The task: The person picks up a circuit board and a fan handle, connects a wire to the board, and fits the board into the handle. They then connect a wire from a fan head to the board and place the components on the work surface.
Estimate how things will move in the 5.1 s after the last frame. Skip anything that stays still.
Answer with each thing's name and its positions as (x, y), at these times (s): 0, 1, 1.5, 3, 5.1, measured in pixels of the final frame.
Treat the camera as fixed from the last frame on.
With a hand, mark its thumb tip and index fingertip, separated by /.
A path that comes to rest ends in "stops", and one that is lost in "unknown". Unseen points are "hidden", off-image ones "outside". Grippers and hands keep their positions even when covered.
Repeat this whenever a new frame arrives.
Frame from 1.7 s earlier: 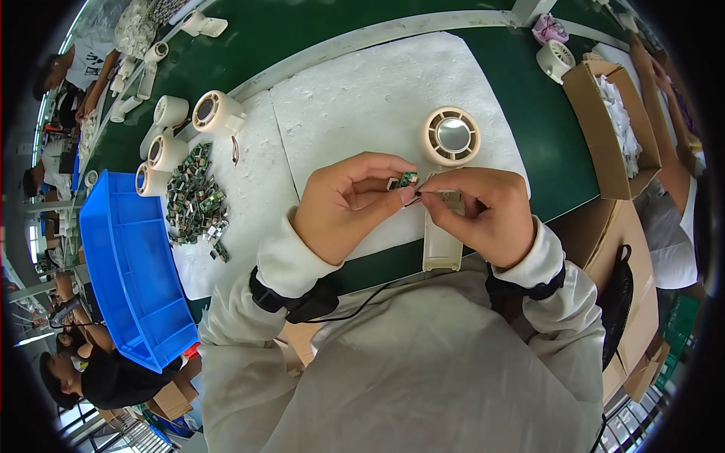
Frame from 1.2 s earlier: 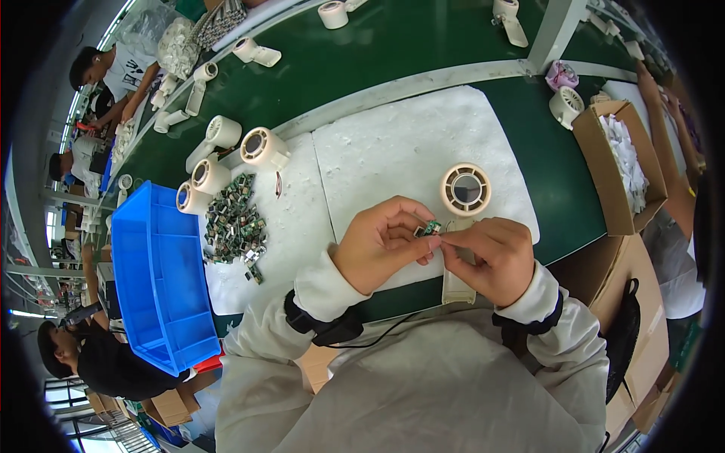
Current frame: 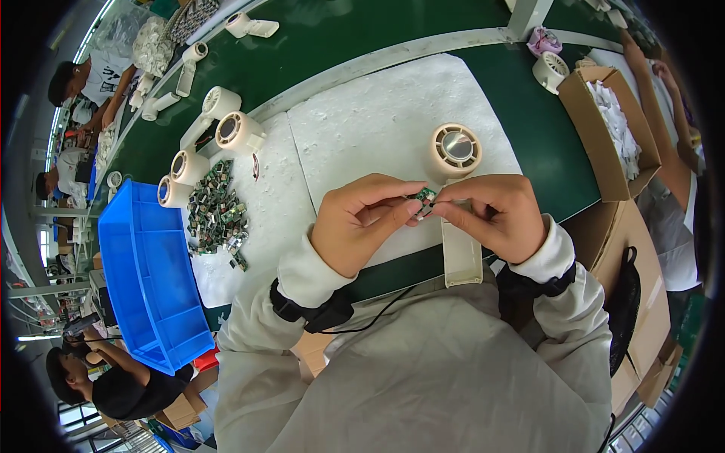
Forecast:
cream handheld fan: (458, 187) (458, 187) (458, 187) (458, 187) (468, 133)
small green circuit board: (425, 199) (428, 202) (419, 190) (421, 190) (433, 124)
left hand: (410, 212)/(424, 186) (413, 216)/(427, 196) (408, 205)/(418, 183) (412, 201)/(422, 182) (451, 136)/(448, 109)
right hand: (445, 212)/(442, 200) (441, 213)/(440, 197) (435, 219)/(427, 198) (438, 224)/(435, 209) (516, 165)/(517, 150)

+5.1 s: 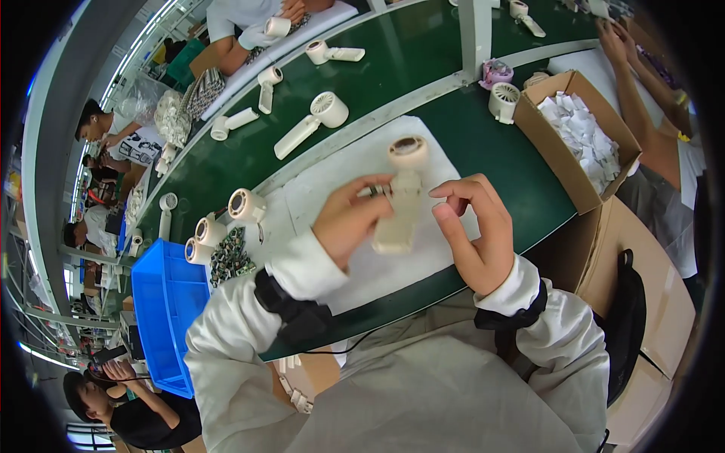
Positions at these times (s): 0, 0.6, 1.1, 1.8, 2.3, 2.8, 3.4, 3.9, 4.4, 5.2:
cream handheld fan: (402, 193) (440, 63) stops
cream handheld fan: (315, 121) (315, 121) (343, 111) (413, 243) (399, 269) (417, 254) (424, 235) (428, 222) (421, 222) (413, 241)
small green circuit board: hidden hidden hidden hidden hidden hidden hidden (312, 235) (380, 261) (390, 263)
left hand: (390, 198)/(395, 173) (343, 96)/(322, 67) (334, 124)/(334, 127) (385, 288)/(378, 283) (370, 304)/(366, 292) (288, 310)/(279, 301) (256, 274)/(251, 262) (315, 243)/(313, 221) (373, 272)/(380, 251) (381, 278)/(388, 256)
right hand: (436, 211)/(436, 199) (425, 210)/(429, 199) (419, 231)/(416, 217) (398, 278)/(386, 264) (393, 297)/(389, 284) (411, 283)/(407, 275) (420, 265)/(417, 256) (423, 251)/(420, 242) (417, 251)/(415, 242) (410, 269)/(406, 259)

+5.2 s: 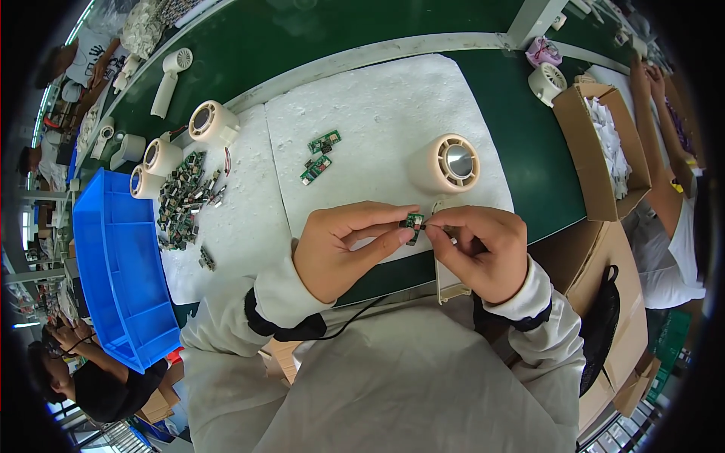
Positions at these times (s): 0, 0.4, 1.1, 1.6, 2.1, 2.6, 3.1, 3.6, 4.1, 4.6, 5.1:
cream handheld fan: (445, 197) (445, 197) (445, 197) (445, 197) (445, 197) (445, 197) (445, 197) (467, 198) (449, 192) (354, 18) (377, 11)
small green circuit board: (413, 223) (414, 236) (412, 223) (413, 216) (419, 216) (435, 230) (457, 247) (487, 224) (459, 161) hidden hidden
left hand: (398, 241)/(412, 214) (397, 246)/(416, 224) (397, 232)/(413, 212) (398, 228)/(412, 204) (398, 229)/(414, 201) (404, 233)/(425, 209) (414, 246)/(434, 219) (445, 240)/(473, 210) (462, 174)/(463, 135) outside outside
right hand: (436, 236)/(435, 223) (436, 243)/(435, 229) (429, 242)/(434, 226) (440, 228)/(440, 212) (438, 223)/(435, 209) (451, 237)/(446, 223) (461, 248)/(463, 236) (472, 233)/(477, 226) (498, 219)/(510, 196) (487, 203)/(499, 172) (497, 164)/(504, 137)

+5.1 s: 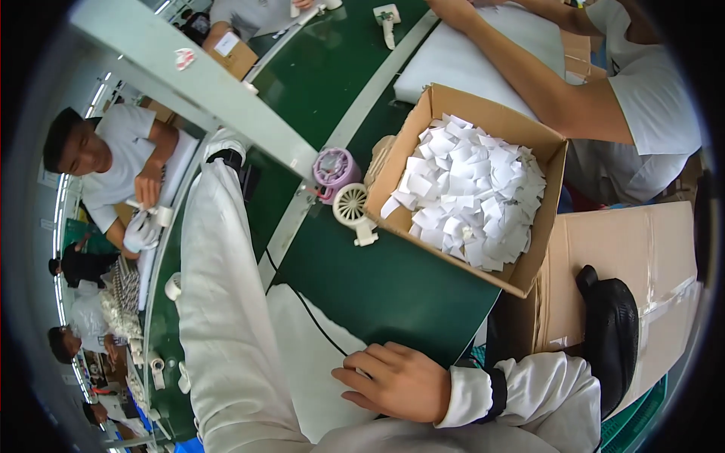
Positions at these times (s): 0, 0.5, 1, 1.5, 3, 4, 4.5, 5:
cream handheld fan: (226, 289) (226, 301) (227, 319) (227, 319) (227, 319) (227, 319) (227, 319) hidden
cream handheld fan: (185, 392) (211, 338) (247, 276) outside outside outside outside outside
cream handheld fan: hidden hidden hidden (342, 397) (333, 377) (352, 354) stops
left hand: (258, 113)/(251, 100) (249, 110)/(241, 108) (233, 190)/(220, 199) (323, 409)/(312, 416) (346, 436)/(321, 429) outside/(327, 451) outside (291, 446)/(280, 443)
right hand: (355, 397)/(343, 380) (354, 397)/(347, 383) (362, 403)/(364, 395) (364, 400)/(355, 385) (373, 401)/(340, 404) (346, 451)/(334, 446) outside/(342, 449) (349, 452)/(340, 447)

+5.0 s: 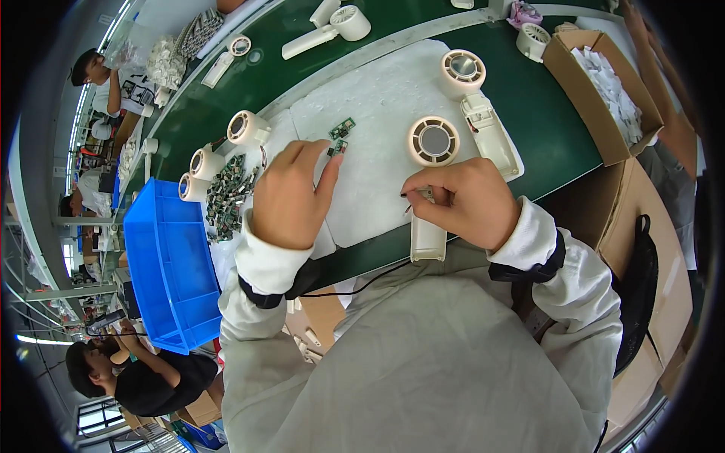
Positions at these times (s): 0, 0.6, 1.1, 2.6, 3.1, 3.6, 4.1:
small green circuit board: (338, 148) (388, 174) (406, 187) (406, 191) (408, 185) (414, 183) (411, 173)
cream handheld fan: (431, 176) (433, 165) stops
left hand: (341, 168)/(328, 159) (386, 183)/(387, 157) (388, 195)/(396, 173) (393, 191)/(404, 171) (395, 186)/(406, 169) (398, 196)/(410, 171) (400, 186)/(411, 158)
right hand: (418, 204)/(411, 192) (423, 195)/(414, 182) (422, 187)/(416, 176) (427, 193)/(421, 180) (430, 192)/(426, 182) (433, 186)/(432, 176) (436, 179)/(435, 171)

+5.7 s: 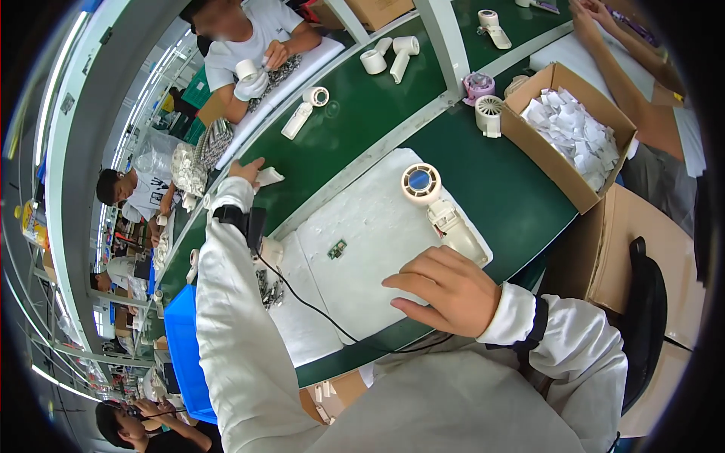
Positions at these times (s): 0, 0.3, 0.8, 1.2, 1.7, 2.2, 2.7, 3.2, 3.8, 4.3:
small green circuit board: (336, 249) (336, 249) (336, 249) (336, 249) (336, 249) (336, 249) (333, 283) (368, 295) (382, 302) (383, 307)
cream handheld fan: (265, 177) (290, 170) (290, 170) (290, 170) (290, 170) (290, 170) (290, 170) (290, 170) hidden hidden
cream handheld fan: (305, 111) (305, 111) (322, 98) (356, 201) (385, 290) (393, 295) (395, 294) (401, 286) stops
left hand: (259, 158)/(249, 163) (298, 121)/(285, 111) (307, 107)/(300, 113) (340, 216)/(332, 234) (382, 301)/(366, 302) (379, 323)/(367, 321) (328, 295)/(330, 281) (357, 301)/(363, 288) (371, 308)/(378, 286) (368, 315)/(375, 296)
right hand: (402, 300)/(395, 279) (411, 291)/(401, 275) (414, 288)/(407, 276) (409, 288)/(402, 281) (385, 303)/(379, 292) (391, 312)/(386, 303) (395, 311)/(389, 301) (399, 307)/(393, 298) stops

